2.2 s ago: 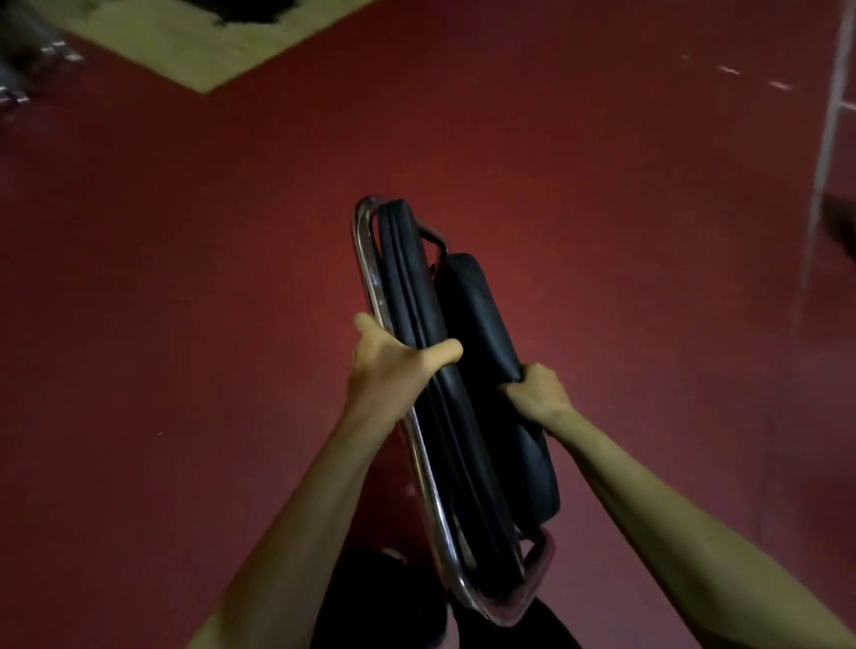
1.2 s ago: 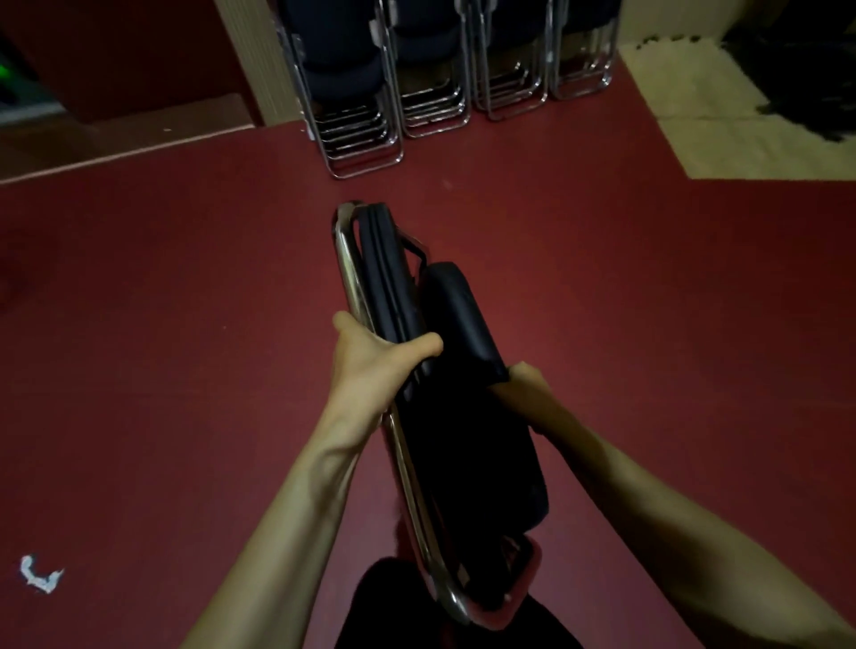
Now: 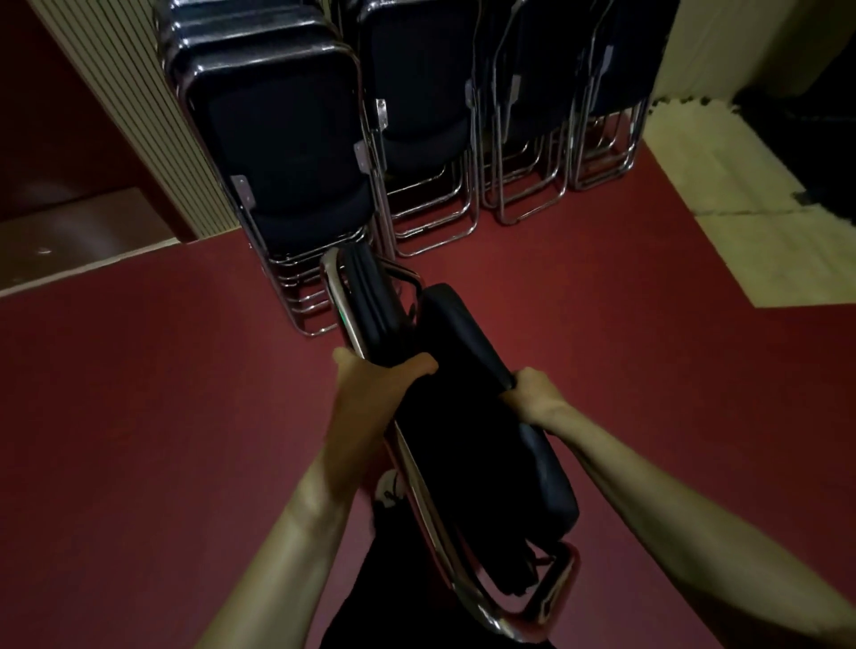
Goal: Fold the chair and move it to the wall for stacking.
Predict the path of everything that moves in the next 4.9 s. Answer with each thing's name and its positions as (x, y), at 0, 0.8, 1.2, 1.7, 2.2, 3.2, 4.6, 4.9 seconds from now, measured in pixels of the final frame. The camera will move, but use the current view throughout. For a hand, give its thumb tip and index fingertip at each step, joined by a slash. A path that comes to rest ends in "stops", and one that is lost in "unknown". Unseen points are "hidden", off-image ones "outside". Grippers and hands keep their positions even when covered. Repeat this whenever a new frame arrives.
black padded folding chair: (452, 428) (389, 199) (359, 173) (338, 136) (325, 110) (318, 61) (321, 65) (325, 51)
left hand: (429, 363)/(381, 352) (353, 158)/(316, 197) (323, 142)/(296, 182) (309, 118)/(297, 166) (302, 88)/(290, 119) (277, 60)/(266, 102) (270, 66)/(273, 68) (283, 83)/(281, 87)
right hand: (502, 397)/(508, 398) (393, 201)/(392, 207) (366, 188)/(362, 192) (338, 162)/(333, 170) (328, 143)/(324, 151) (325, 58)/(322, 65) (333, 85)/(310, 64) (311, 74)/(289, 63)

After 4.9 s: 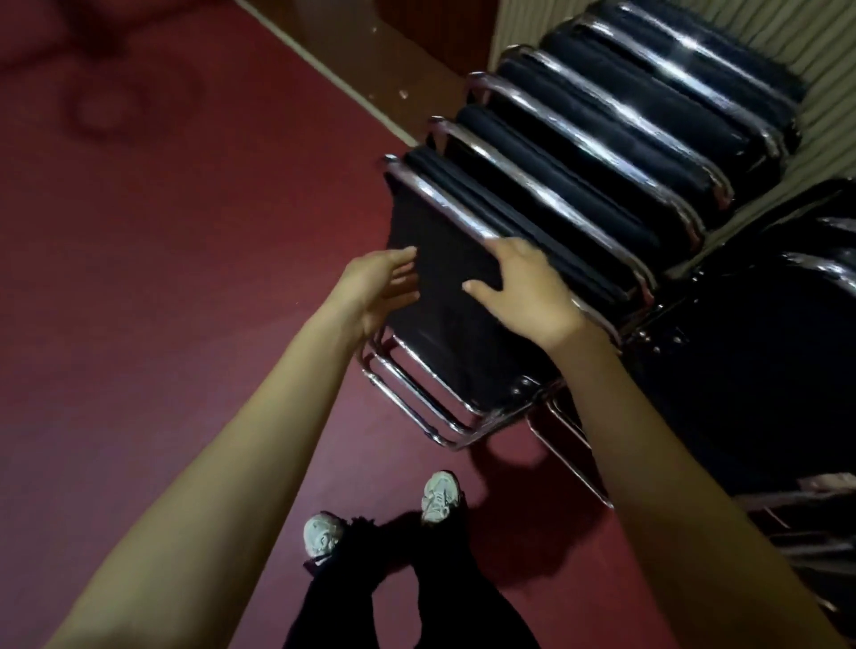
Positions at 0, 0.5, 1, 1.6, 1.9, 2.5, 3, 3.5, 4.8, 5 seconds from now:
black padded folding chair: (468, 301) (137, 621) hidden hidden hidden hidden hidden hidden hidden hidden
left hand: (416, 254)/(417, 252) outside unknown
right hand: (466, 281)/(488, 236) outside unknown

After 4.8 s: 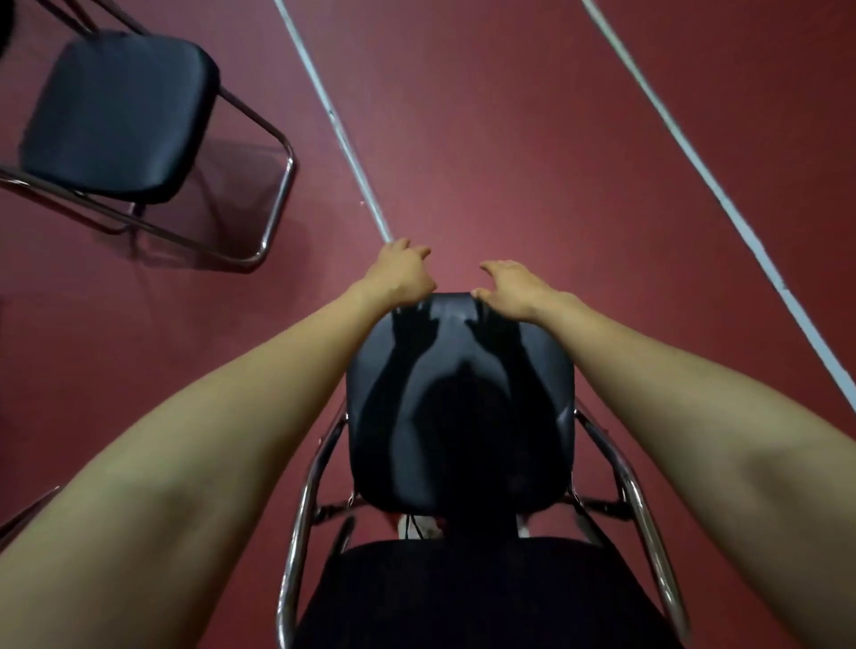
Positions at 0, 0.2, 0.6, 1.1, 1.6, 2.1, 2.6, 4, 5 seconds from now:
black padded folding chair: (465, 495) (465, 480) (463, 491) (464, 530) outside outside outside outside outside
left hand: (428, 282)/(420, 248) (437, 297)/(426, 277) (445, 294)/(424, 302) (443, 342)/(418, 348) (448, 523)/(416, 494) outside/(411, 645) outside outside unknown
right hand: (472, 292)/(484, 266) (475, 296)/(489, 286) (476, 292)/(493, 301) (485, 340)/(503, 340) (507, 515)/(536, 488) outside/(541, 622) outside outside outside

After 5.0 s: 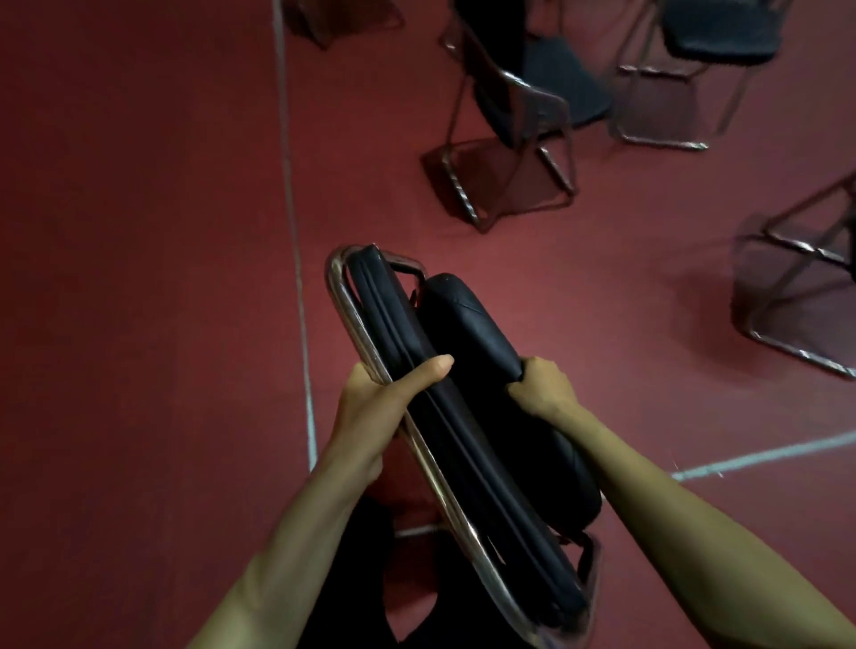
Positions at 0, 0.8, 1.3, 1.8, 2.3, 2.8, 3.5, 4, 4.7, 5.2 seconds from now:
black padded folding chair: (468, 435) outside outside outside outside outside outside outside outside outside
left hand: (452, 363)/(431, 349) outside outside outside outside outside unknown
right hand: (516, 387)/(516, 380) outside outside outside outside outside outside outside outside outside

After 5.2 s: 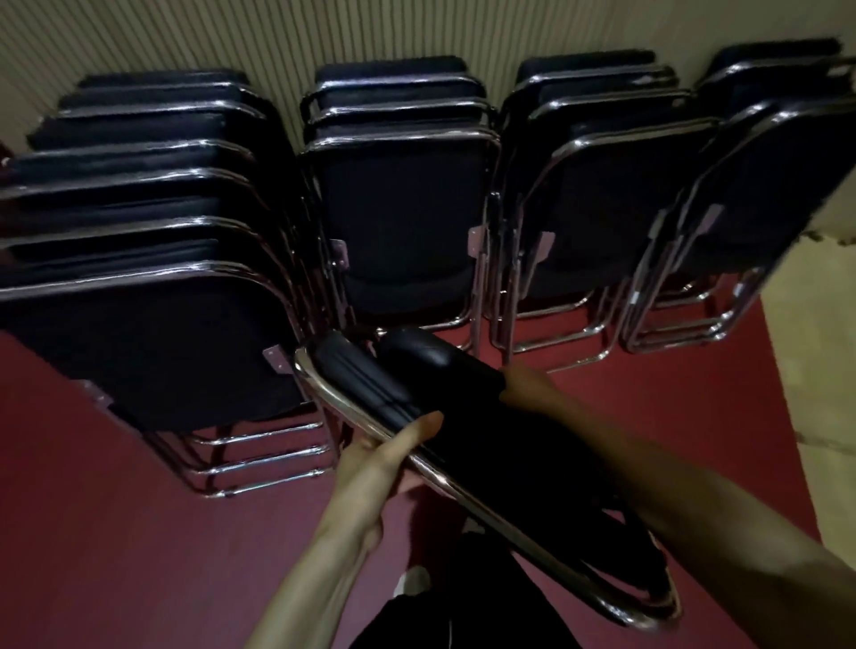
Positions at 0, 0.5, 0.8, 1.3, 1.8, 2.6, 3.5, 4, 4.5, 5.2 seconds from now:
black padded folding chair: (488, 455) (460, 288) (452, 266) (427, 220) (440, 197) (465, 188) (447, 183) (435, 219) (458, 251) hidden
left hand: (437, 421)/(435, 419) (422, 264)/(415, 279) (427, 244)/(422, 260) (391, 212)/(393, 223) (387, 201)/(388, 210) (416, 184)/(419, 191) (403, 155)/(406, 162) (394, 163)/(397, 175) (280, 443)/(251, 439) unknown
right hand: (497, 390)/(501, 386) (444, 287)/(435, 277) (434, 269)/(424, 259) (421, 232)/(415, 227) (482, 222)/(463, 205) (502, 207)/(489, 190) (478, 178)/(461, 152) (475, 178)/(467, 145) (306, 421)/(274, 383) unknown

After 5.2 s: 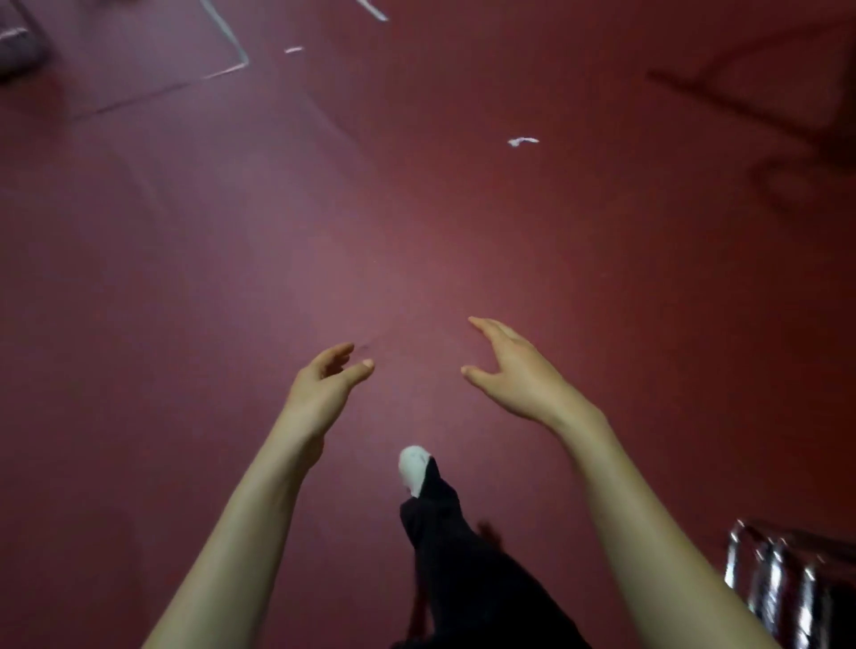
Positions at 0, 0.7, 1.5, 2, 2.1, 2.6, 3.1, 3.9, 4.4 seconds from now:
left hand: (372, 361)/(357, 340) (101, 110)/(97, 112) outside outside outside outside outside outside outside
right hand: (462, 365)/(471, 313) (191, 96)/(189, 74) outside outside outside outside outside outside outside

